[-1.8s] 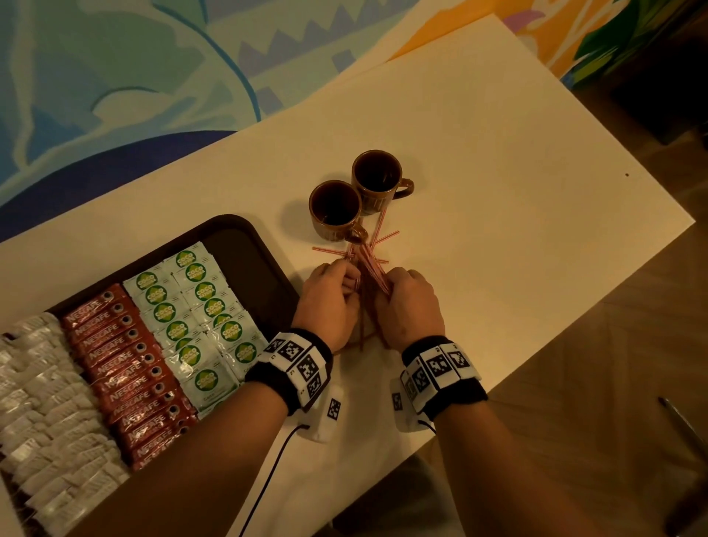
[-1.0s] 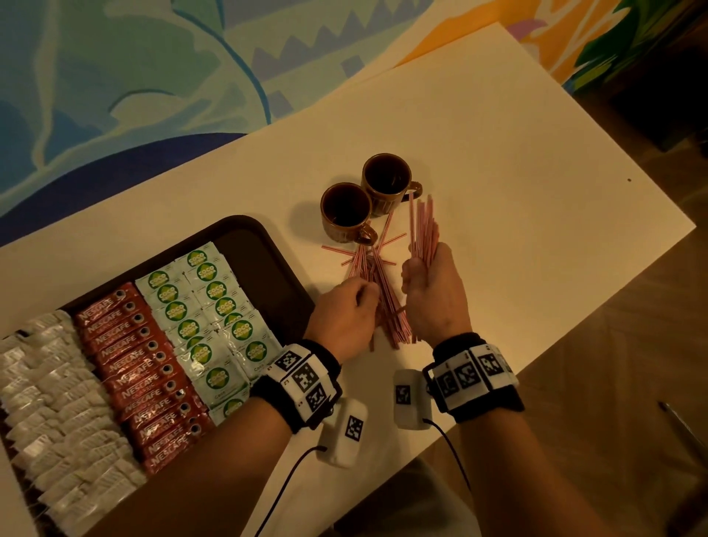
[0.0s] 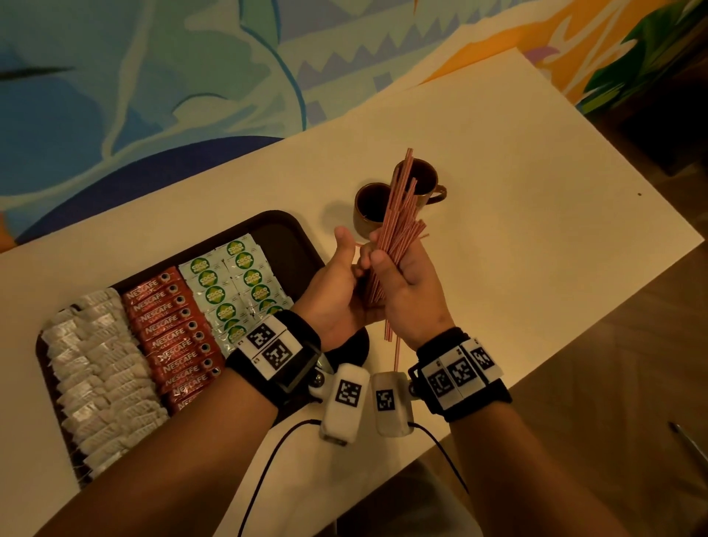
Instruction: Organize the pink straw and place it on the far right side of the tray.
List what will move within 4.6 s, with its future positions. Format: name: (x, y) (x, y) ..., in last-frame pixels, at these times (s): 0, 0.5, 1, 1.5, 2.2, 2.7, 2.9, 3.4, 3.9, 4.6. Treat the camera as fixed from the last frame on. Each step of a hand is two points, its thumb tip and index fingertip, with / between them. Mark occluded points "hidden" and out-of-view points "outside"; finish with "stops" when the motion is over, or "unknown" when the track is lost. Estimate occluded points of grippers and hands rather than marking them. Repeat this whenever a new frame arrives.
bunch of pink straws: (393, 233) (380, 254) (364, 257) (339, 283) (295, 290) (300, 265) (297, 252) (283, 249) (286, 249) (287, 254)
left hand: (343, 227)/(391, 254) (316, 236)/(378, 258) (303, 239)/(364, 275) (302, 215)/(361, 220) (300, 277)/(293, 267) (270, 254)/(257, 245) (250, 262)/(244, 256) (271, 264)/(286, 267) (280, 262)/(292, 268) (275, 264)/(285, 254)
right hand: (374, 250)/(369, 235) (363, 251)/(359, 242) (341, 262)/(337, 275) (312, 291)/(315, 305) (272, 309)/(275, 320) (284, 274)/(290, 283) (284, 260)/(294, 257) (290, 251)/(296, 242) (295, 260)/(291, 260) (303, 290)/(306, 295)

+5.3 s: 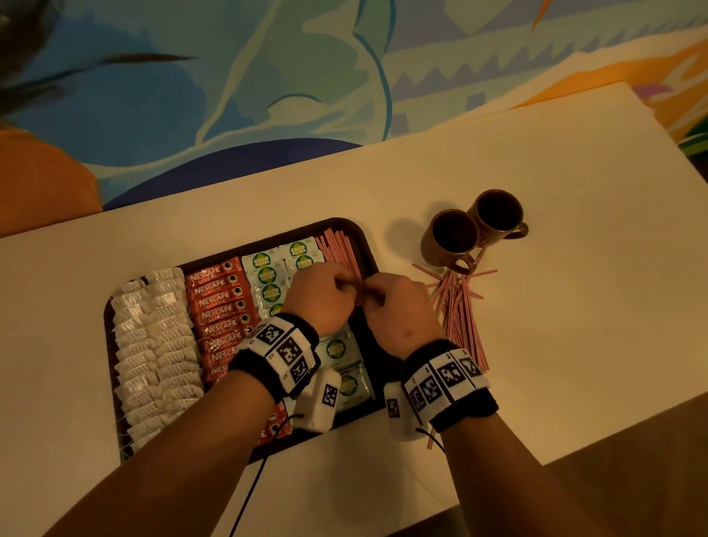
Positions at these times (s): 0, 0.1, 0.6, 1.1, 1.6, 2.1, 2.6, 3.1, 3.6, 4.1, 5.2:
bunch of pink straws: (459, 316) (459, 316) (459, 316) (462, 323) (466, 321) (465, 317) (467, 315) (479, 322) (481, 327) (417, 313) (337, 262)
left hand: (345, 283)/(357, 280) (354, 282)/(364, 275) (452, 349)/(453, 336) (472, 325)/(451, 275) (467, 328)/(447, 304) (449, 329)/(451, 309) (448, 333)/(441, 325) (458, 328)/(454, 324) (484, 341)/(495, 347) (432, 307)/(439, 313) (346, 281)/(358, 286)
right hand: (367, 292)/(356, 290) (394, 294)/(383, 290) (455, 379)/(491, 367) (460, 356)/(486, 344) (470, 348)/(485, 345) (481, 341)/(478, 342) (479, 338)/(479, 335) (495, 339)/(492, 344) (482, 353)/(477, 348) (456, 335)/(445, 326) (363, 338)/(346, 311)

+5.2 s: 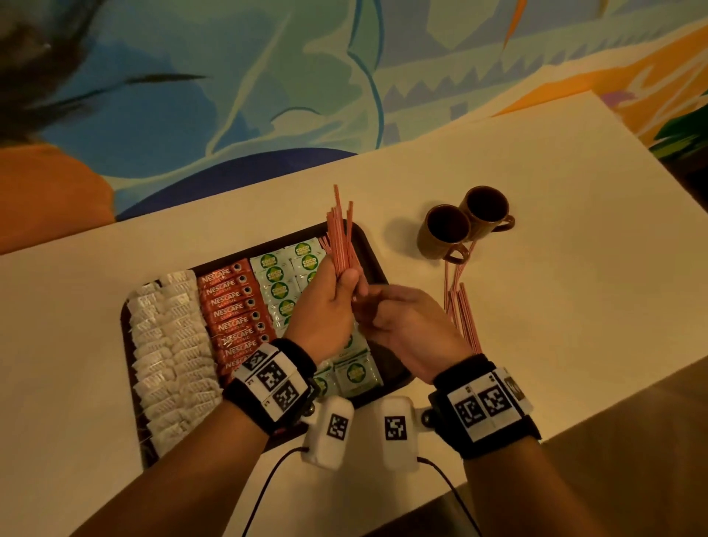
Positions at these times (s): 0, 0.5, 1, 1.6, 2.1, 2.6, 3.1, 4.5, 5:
bunch of pink straws: (343, 252) (374, 285) (401, 286) (405, 303) (371, 303) (360, 321) (398, 316) stops
small bunch of pink straws: (461, 310) (461, 310) (461, 310) (461, 310) (461, 310) (461, 310) (461, 310) (469, 297) (422, 287)
left hand: (352, 268)/(364, 273) (374, 297)/(381, 304) (396, 304)/(401, 305) (395, 343)/(406, 332) (346, 321)/(349, 320) (340, 321)/(344, 319) (373, 327)/(382, 321) (481, 289)/(472, 303) (421, 290)/(431, 297)
right hand: (370, 319)/(353, 296) (393, 274)/(369, 227) (403, 275)/(398, 236) (389, 299)/(395, 313) (369, 305)/(379, 305) (372, 316)/(380, 300) (405, 322)/(397, 316) (464, 310)/(465, 320) (478, 317)/(501, 326)

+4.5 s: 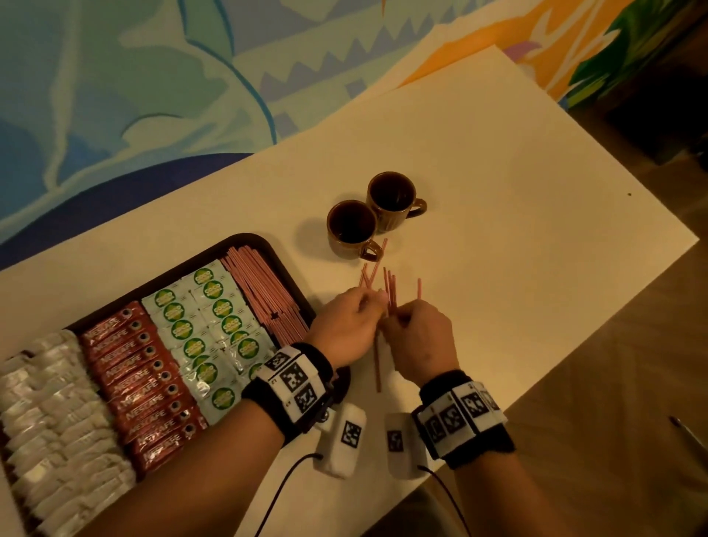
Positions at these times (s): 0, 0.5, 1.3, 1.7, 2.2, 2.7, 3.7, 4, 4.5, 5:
small bunch of pink straws: (383, 301) (331, 300) (332, 312) (359, 324) (309, 323) (279, 319) (268, 345) (217, 330) (217, 325) (238, 350)
left hand: (393, 290)/(392, 304) (334, 301)/(347, 306) (335, 314)/(349, 321) (366, 298)/(381, 325) (317, 306)/(329, 321) (286, 310)/(300, 326) (265, 325)/(291, 342) (219, 316)/(248, 321) (222, 327)/(247, 336) (255, 353)/(270, 363)
right hand: (386, 311)/(390, 321) (403, 316)/(429, 318) (385, 325)/(392, 324) (362, 330)/(365, 355) (360, 290)/(363, 303) (359, 290)/(364, 292) (277, 357)/(277, 360) (263, 345)/(258, 382) (259, 347)/(252, 343) (229, 328)/(197, 294)

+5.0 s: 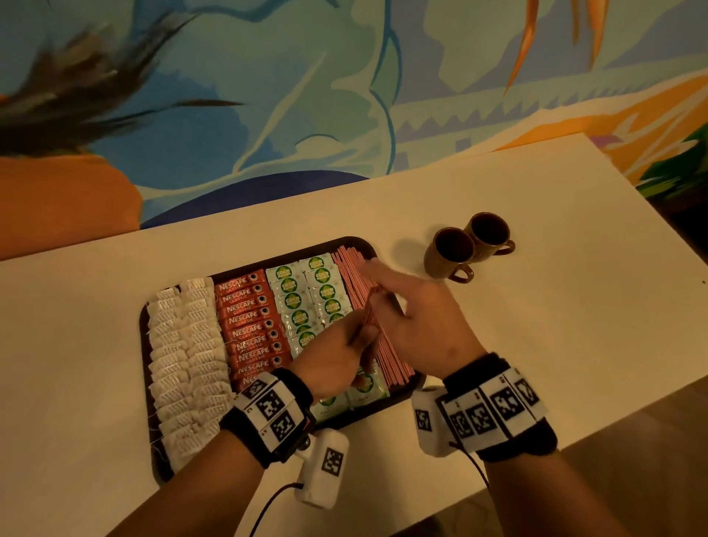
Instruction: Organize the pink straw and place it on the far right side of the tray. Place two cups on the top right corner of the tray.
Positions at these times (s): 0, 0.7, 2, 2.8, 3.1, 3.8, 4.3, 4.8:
small bunch of pink straws: (370, 313) (378, 306) (355, 271) hidden hidden hidden hidden hidden
dark tray of sachets: (277, 350) (277, 350) (277, 350) (279, 347) (272, 340) (253, 274) stops
left hand: (377, 321)/(383, 334) (374, 333)/(390, 335) (289, 317)/(302, 315) (160, 403)/(142, 398) (151, 398)/(137, 395) (145, 315)/(131, 312) (139, 315)/(132, 312) (123, 295)/(116, 295)
right hand: (378, 290)/(360, 261) (370, 307)/(377, 319) (358, 266)/(357, 269) (401, 323)/(401, 317) (397, 312)/(395, 310) (366, 255)/(367, 256) (367, 253)/(368, 256) (377, 257)/(376, 244)

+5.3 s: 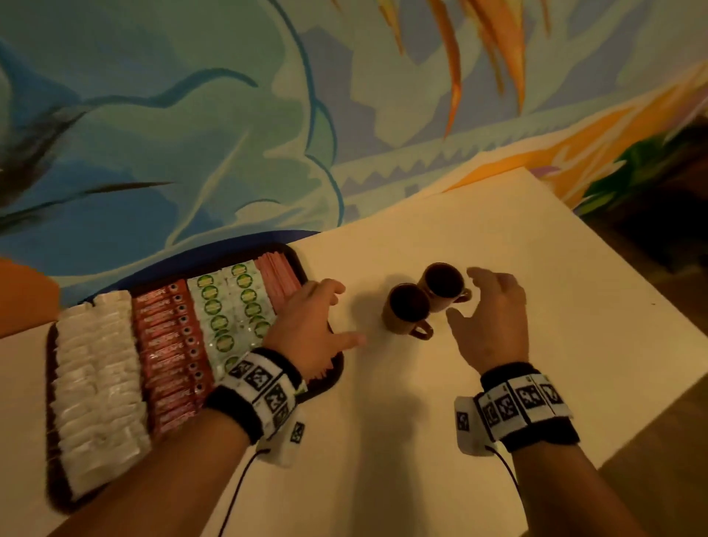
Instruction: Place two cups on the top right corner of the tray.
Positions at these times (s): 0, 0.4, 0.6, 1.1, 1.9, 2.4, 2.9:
brown mug: (406, 309) (409, 307) (401, 303) (324, 243) (308, 230) stops
brown mug: (441, 286) (440, 284) (439, 284) (439, 284) (432, 283) (338, 271) (324, 261)
left hand: (365, 336)/(345, 288) (413, 334)/(402, 282) (409, 325)/(396, 284) (338, 263)/(314, 231) (314, 257)/(275, 222) (216, 353)/(193, 325) (94, 468)/(47, 439)
right hand: (451, 313)/(468, 273) (435, 306)/(457, 260) (434, 303)/(451, 267) (430, 299)/(450, 272) (423, 300)/(441, 270) (333, 291)/(350, 259) (318, 283)/(336, 248)

